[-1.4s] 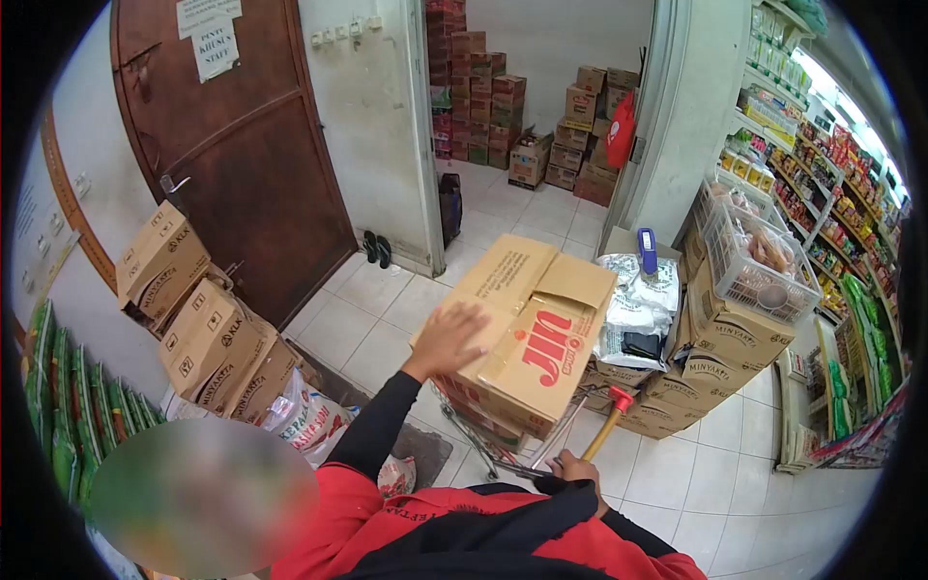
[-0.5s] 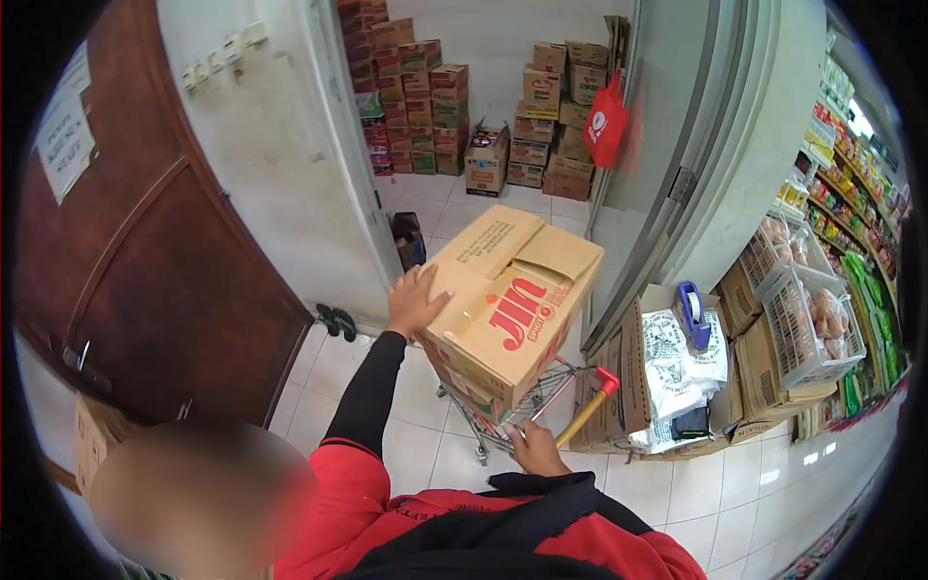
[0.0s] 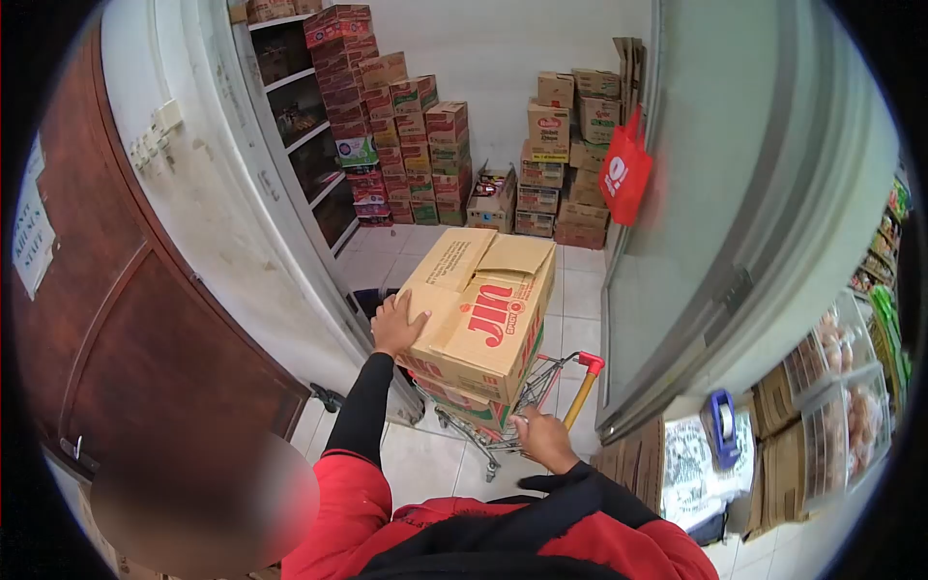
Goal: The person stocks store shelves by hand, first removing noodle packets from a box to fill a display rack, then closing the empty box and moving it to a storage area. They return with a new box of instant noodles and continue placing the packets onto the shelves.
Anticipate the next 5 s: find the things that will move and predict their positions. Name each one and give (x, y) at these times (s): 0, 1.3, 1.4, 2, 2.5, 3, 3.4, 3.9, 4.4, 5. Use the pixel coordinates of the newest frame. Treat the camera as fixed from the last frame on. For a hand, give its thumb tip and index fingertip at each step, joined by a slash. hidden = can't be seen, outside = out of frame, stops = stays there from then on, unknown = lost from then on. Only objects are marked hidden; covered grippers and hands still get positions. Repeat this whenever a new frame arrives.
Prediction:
Jin ramen cardboard box: (478, 307) (533, 175) (530, 170) (480, 122) (449, 93) stops
Indomie noodle carton with green print: (467, 403) (542, 180) (542, 180) (542, 180) (542, 180) (542, 180) (542, 180) (542, 180) (541, 180) (549, 211)
small shopping cart with red trim: (515, 403) (527, 277) (527, 277) (527, 277) (527, 277) (527, 277) (527, 277) (527, 277) (511, 181) (520, 179)
strip of green-printed packing tape: hidden hidden hidden hidden hidden hidden hidden (539, 170) (539, 170) (544, 197)
left hand: (427, 316)/(406, 291) (491, 165)/(493, 174) (485, 151)/(489, 160) (427, 106)/(434, 105) (421, 84)/(420, 84) (437, 98)/(438, 90) (436, 100)/(436, 91) (458, 115)/(457, 107) (513, 174)/(521, 164) (523, 193)/(540, 186)
right hand: (513, 419)/(527, 418) (568, 167)/(564, 174) (567, 168)/(564, 175) (507, 124)/(510, 129) (460, 88)/(464, 88) (476, 123)/(473, 127) (467, 187)/(469, 191) (493, 179)/(499, 179) (576, 180)/(581, 177) (505, 198)/(505, 200)

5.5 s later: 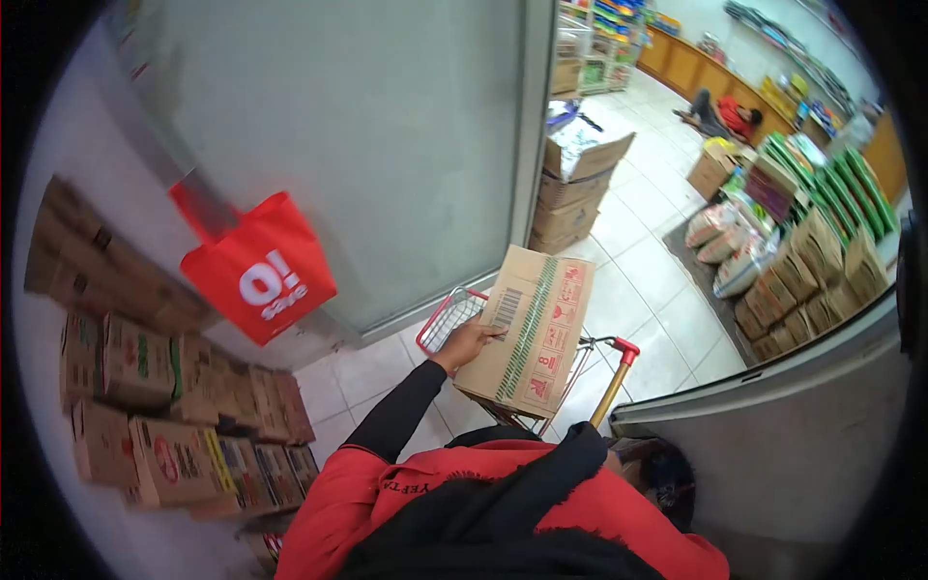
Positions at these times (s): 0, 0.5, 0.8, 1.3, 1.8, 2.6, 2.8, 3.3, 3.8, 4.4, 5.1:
Indomie noodle carton with green print: (528, 331) (632, 285) (668, 247) (700, 189) (694, 141) (640, 84) (624, 70) (569, 57) (529, 44) (462, 41) (386, 40)
small shopping cart with red trim: (515, 362) (581, 332) (617, 302) (663, 249) (664, 195) (636, 135) (621, 122) (578, 97) (542, 81) (478, 77) (402, 87)
strip of green-printed packing tape: (528, 329) (635, 272) (676, 234) (706, 178) (699, 131) (645, 75) (627, 61) (572, 48) (531, 35) (463, 32) (386, 31)
left hand: (491, 342)/(508, 327) (586, 307)/(600, 282) (635, 255)/(646, 237) (683, 200)/(689, 178) (681, 148)/(687, 131) (645, 87)/(644, 83) (632, 75)/(629, 70) (584, 58)/(573, 62) (549, 45)/(536, 41) (480, 38)/(467, 38) (419, 33)/(410, 38)
right hand: (577, 458)/(580, 449) (597, 382)/(601, 378) (654, 296)/(657, 294) (709, 216)/(713, 217) (712, 160)/(711, 155) (683, 94)/(679, 91) (665, 79)/(663, 77) (618, 51)/(614, 50) (574, 32)/(572, 32) (505, 24)/(500, 24) (405, 31)/(401, 32)

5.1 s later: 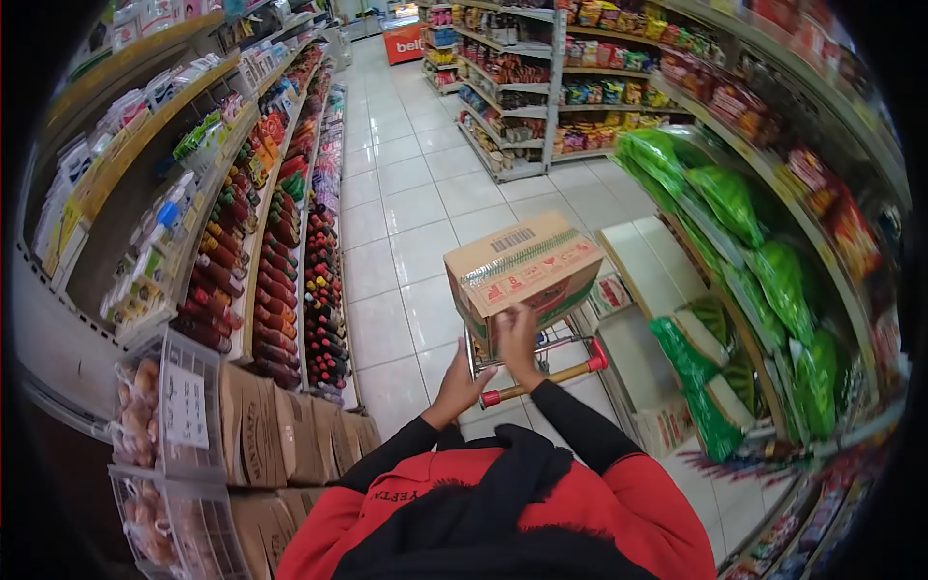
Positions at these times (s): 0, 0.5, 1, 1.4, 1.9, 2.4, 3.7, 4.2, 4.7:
Indomie noodle carton with green print: (523, 273) (511, 172) (535, 143) (570, 124) (622, 122) (656, 125) (696, 135) (697, 119) (697, 123)
small shopping cart with red trim: (534, 348) (501, 263) (513, 206) (551, 174) (600, 156) (632, 143) (669, 146) stops
strip of green-printed packing tape: (522, 257) (509, 158) (535, 139) (571, 115) (623, 112) (658, 111) (700, 117) stops
left hand: (479, 365)/(457, 337) (431, 213)/(431, 209) (466, 135)/(467, 137) (518, 106)/(518, 107) (578, 94)/(580, 96) (621, 86)/(625, 88) (678, 98)/(680, 101) (694, 106)/(703, 110) (697, 128)/(699, 128)
right hand: (501, 316)/(511, 306) (580, 184)/(591, 180) (571, 142)/(580, 144) (601, 129)/(610, 130) (649, 130)/(655, 132) (682, 133)/(682, 136) (701, 142)/(695, 146) (704, 133)/(703, 135) (698, 126)/(704, 129)

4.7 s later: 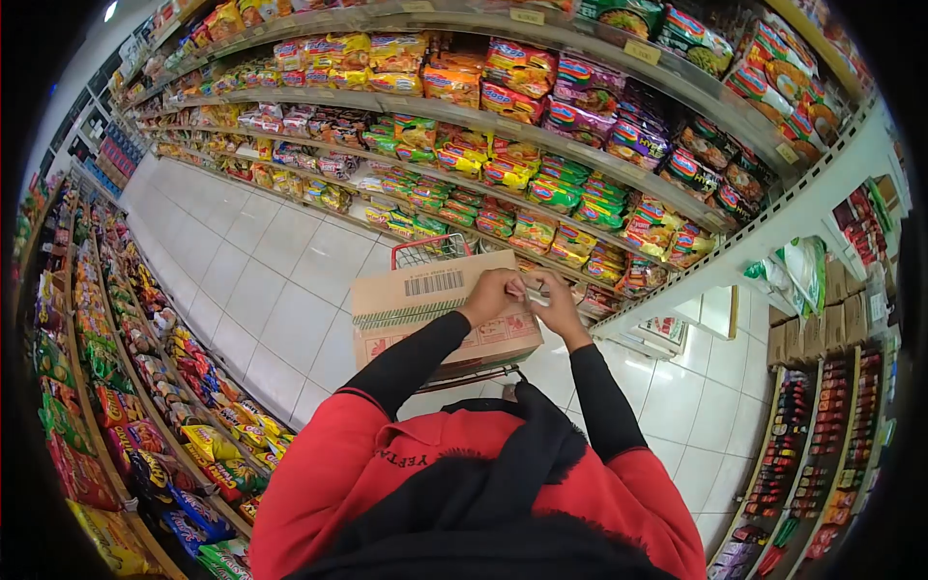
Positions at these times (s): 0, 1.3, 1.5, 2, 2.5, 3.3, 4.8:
Indomie noodle carton with green print: (442, 316) (431, 327) (439, 342) (428, 332) (435, 322) (443, 285) (443, 285)
small shopping cart with red trim: (457, 370) (457, 370) (457, 370) (457, 370) (457, 370) (437, 409) (420, 232)
strip of green-printed packing tape: (442, 307) (308, 360) (313, 359) hidden hidden hidden hidden
green instant noodle packet: hidden hidden hidden (486, 328) (486, 328) (532, 239) hidden
left hand: (521, 299)/(520, 294) (295, 324)/(286, 315) (410, 372)/(406, 356) (365, 406)/(325, 352) (377, 382)/(343, 313) (353, 402)/(348, 370) (395, 389)/(387, 356)
right hand: (528, 296)/(529, 274) (503, 345)/(507, 354) (484, 390)/(478, 366) (506, 384)/(533, 317) (505, 365)/(514, 316) (548, 258)/(558, 230) (560, 210)/(556, 205)

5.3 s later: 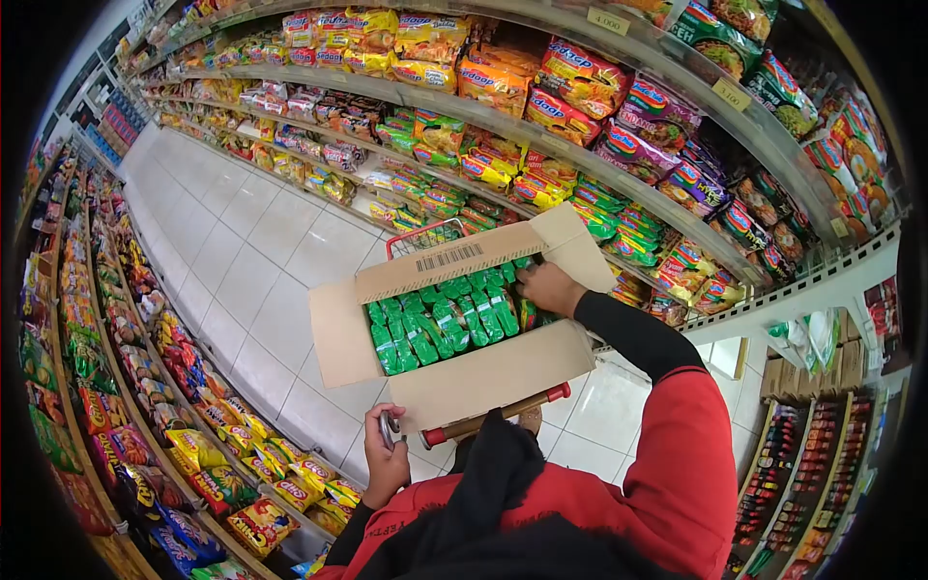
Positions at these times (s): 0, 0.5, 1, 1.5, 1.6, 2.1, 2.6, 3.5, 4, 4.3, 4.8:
small shopping cart with red trim: (478, 406) (504, 402) (533, 383) (503, 206) (503, 205) (497, 205) (482, 203) (503, 427) (508, 454) (521, 442) (545, 398)
green instant noodle packet: (523, 307) (518, 311) (620, 247) (617, 241) (615, 240) hidden hidden hidden hidden hidden hidden
green instant noodle packet: hidden hidden hidden hidden hidden hidden hidden hidden (509, 277) (535, 302) (649, 243)
right hand: (533, 292)/(534, 290) (521, 298)/(519, 299) (657, 242)/(654, 237) (625, 205)/(624, 202) (620, 208)/(620, 207) (607, 196)/(611, 200) (598, 201)/(594, 184) (553, 274)/(548, 270) (525, 283)/(519, 279) (554, 273)/(550, 267) (677, 257)/(670, 255)

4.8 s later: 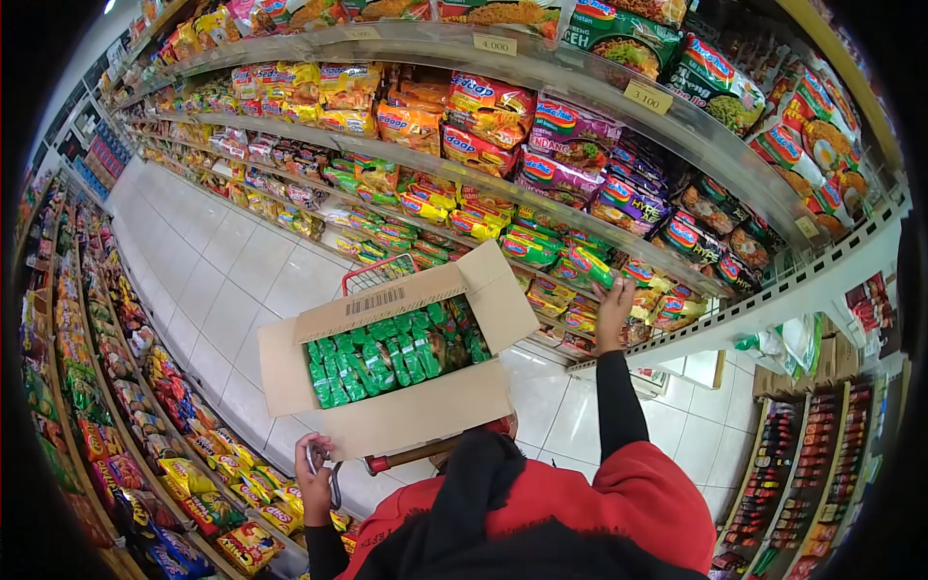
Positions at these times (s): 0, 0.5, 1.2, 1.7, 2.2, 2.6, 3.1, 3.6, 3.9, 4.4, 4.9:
small shopping cart with red trim: (423, 444) (422, 445) (422, 443) (407, 448) (406, 451) (422, 446) (427, 444) (423, 446) (420, 447) (417, 448) (408, 450)
green instant noodle packet: (589, 267) (580, 245) (572, 246) hidden hidden hidden hidden hidden hidden hidden hidden
green instant noodle packet: hidden hidden hidden (432, 317) (587, 278) (594, 253) (586, 248) (588, 251) (589, 248) (584, 254) (584, 254)
right hand: (620, 278)/(614, 277) (597, 246)/(626, 245) (585, 254)/(588, 246) (430, 303)/(423, 292) (590, 300)/(609, 287) (593, 258)/(608, 264) (587, 250)/(610, 242) (576, 269)/(586, 260) (570, 267)/(569, 260) (567, 260)/(567, 256) (434, 312)/(420, 305)

